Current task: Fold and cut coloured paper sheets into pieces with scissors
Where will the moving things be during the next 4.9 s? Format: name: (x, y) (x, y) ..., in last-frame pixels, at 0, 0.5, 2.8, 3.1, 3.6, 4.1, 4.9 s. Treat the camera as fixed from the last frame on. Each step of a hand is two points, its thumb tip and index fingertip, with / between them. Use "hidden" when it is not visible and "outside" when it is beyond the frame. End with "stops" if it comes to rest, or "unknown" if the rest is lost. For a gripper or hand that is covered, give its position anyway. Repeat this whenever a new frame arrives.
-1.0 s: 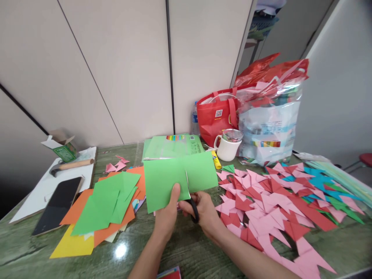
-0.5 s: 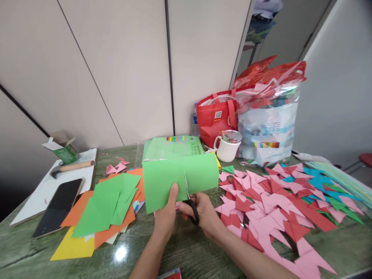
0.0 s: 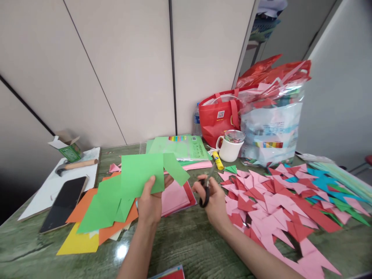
black-handled scissors: (205, 192) (211, 185) (183, 207) (186, 202) (212, 185) (201, 176) (213, 182)
green paper sheet: (150, 174) (165, 173) (120, 190) (115, 194) stops
pink paper sheet: (174, 197) (174, 197) (177, 193) (177, 191) (185, 178) (191, 197) (178, 174)
left hand: (156, 176)/(160, 168) (156, 175)/(150, 167) (122, 182)/(81, 193) (141, 178)/(131, 167) (175, 185)/(172, 181) (181, 186)/(179, 188) (185, 194)/(185, 176)
right hand: (195, 186)/(198, 181) (199, 182)/(204, 176) (192, 208)/(180, 204) (189, 207)/(182, 203) (201, 179)/(208, 177) (191, 187)/(191, 183) (203, 179)/(209, 176)

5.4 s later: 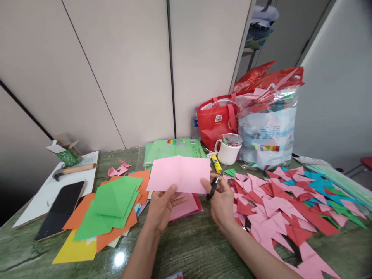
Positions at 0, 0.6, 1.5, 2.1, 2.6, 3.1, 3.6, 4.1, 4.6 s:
black-handled scissors: (214, 186) (199, 196) (186, 212) stops
pink paper sheet: (179, 175) (159, 172) (165, 177) stops
left hand: (176, 186)/(175, 181) (160, 178)/(155, 170) (172, 186)/(174, 189) (172, 186)/(172, 188) (171, 186)/(171, 188) (171, 186)/(170, 186) (172, 186)/(171, 186) stops
right hand: (205, 179)/(210, 176) (188, 193)/(190, 185) (176, 221)/(176, 207) (176, 220)/(177, 208) (176, 221)/(177, 208) (177, 223)/(177, 208) (178, 221)/(178, 209) (177, 221)/(179, 211) (176, 221)/(179, 212)

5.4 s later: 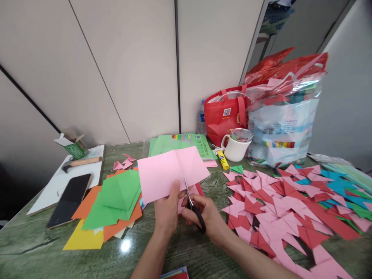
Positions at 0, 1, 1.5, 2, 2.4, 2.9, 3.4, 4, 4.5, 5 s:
black-handled scissors: (193, 206) (193, 208) (193, 206) (192, 205) (196, 204) (196, 204) (196, 204) (196, 203) (197, 204) (215, 193)
pink paper sheet: (173, 173) (176, 176) (176, 176) (175, 177) (179, 178) (179, 177) (180, 178) (180, 177) (179, 177) (151, 167)
left hand: (177, 181)/(175, 175) (175, 182)/(173, 180) (175, 181)/(175, 182) (176, 182)/(175, 182) (181, 184)/(175, 180) (180, 184)/(177, 182) (181, 184)/(176, 182) (181, 185)/(179, 183) (181, 184)/(179, 182) (163, 174)/(164, 173)
right hand: (179, 213)/(183, 210) (180, 216)/(181, 202) (179, 214)/(183, 205) (178, 211)/(184, 206) (183, 208)/(183, 189) (181, 205)/(184, 194) (183, 206)/(184, 190) (181, 205)/(186, 196) (182, 204)/(186, 195) (204, 185)/(207, 179)

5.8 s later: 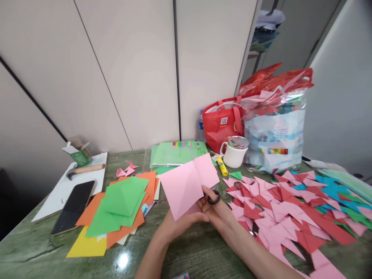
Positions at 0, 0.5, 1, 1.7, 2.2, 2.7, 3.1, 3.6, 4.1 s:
black-handled scissors: (213, 198) (188, 220) (190, 215) (192, 214) (193, 213) (193, 212) stops
pink paper sheet: (189, 184) (167, 175) (170, 177) (175, 181) (175, 180) (176, 181) (175, 180) (180, 183) (180, 182)
left hand: (206, 216)/(203, 196) (166, 179)/(165, 172) unknown
right hand: (202, 187)/(202, 184) (179, 237)/(180, 214) (184, 228)/(182, 218) (184, 221)/(181, 212) (183, 222)/(184, 212) (181, 222)/(185, 215) (180, 218)/(185, 216) (182, 220)/(184, 209) (183, 218)/(185, 209)

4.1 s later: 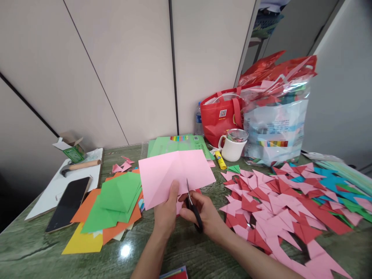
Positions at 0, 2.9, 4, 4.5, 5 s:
pink paper sheet: (176, 177) (181, 178) (185, 176) (182, 178) (148, 180)
left hand: (175, 183)/(172, 180) (180, 186)/(182, 191) (180, 184)/(185, 187) (178, 183)/(182, 184) (162, 180)/(159, 173)
right hand: (179, 214)/(181, 205) (178, 207)/(182, 204) (178, 205)/(179, 204) (179, 204)/(180, 203) (177, 213)/(180, 209)

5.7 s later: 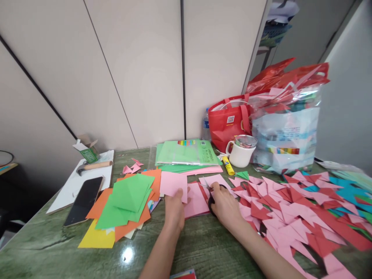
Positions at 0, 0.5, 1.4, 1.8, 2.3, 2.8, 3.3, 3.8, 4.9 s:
black-handled scissors: (210, 195) (215, 188) (194, 213) (226, 188) (231, 186) (231, 185) (231, 186) (216, 205) (225, 186)
pink paper sheet: (174, 186) (183, 186) (122, 198) stops
pink paper square: (216, 184) (205, 176) (135, 211) stops
pink paper sheet: (195, 200) (195, 200) (189, 197) (196, 186) (204, 184) (206, 184) (206, 185) (201, 181) (187, 176)
left hand: (184, 189)/(176, 180) (197, 193)/(192, 181) (152, 182)/(155, 181) (173, 178)/(169, 175) (186, 183)/(184, 182) (191, 186)/(188, 179) (194, 189)/(191, 189) (186, 182)/(191, 177) (180, 180)/(175, 173)
right hand: (219, 201)/(213, 191) (212, 188)/(212, 180) (197, 215)/(190, 213) (210, 186)/(219, 179) (219, 178)/(225, 176) (221, 178)/(228, 177) (221, 177)/(226, 177) (205, 188)/(199, 185) (212, 182)/(219, 180)

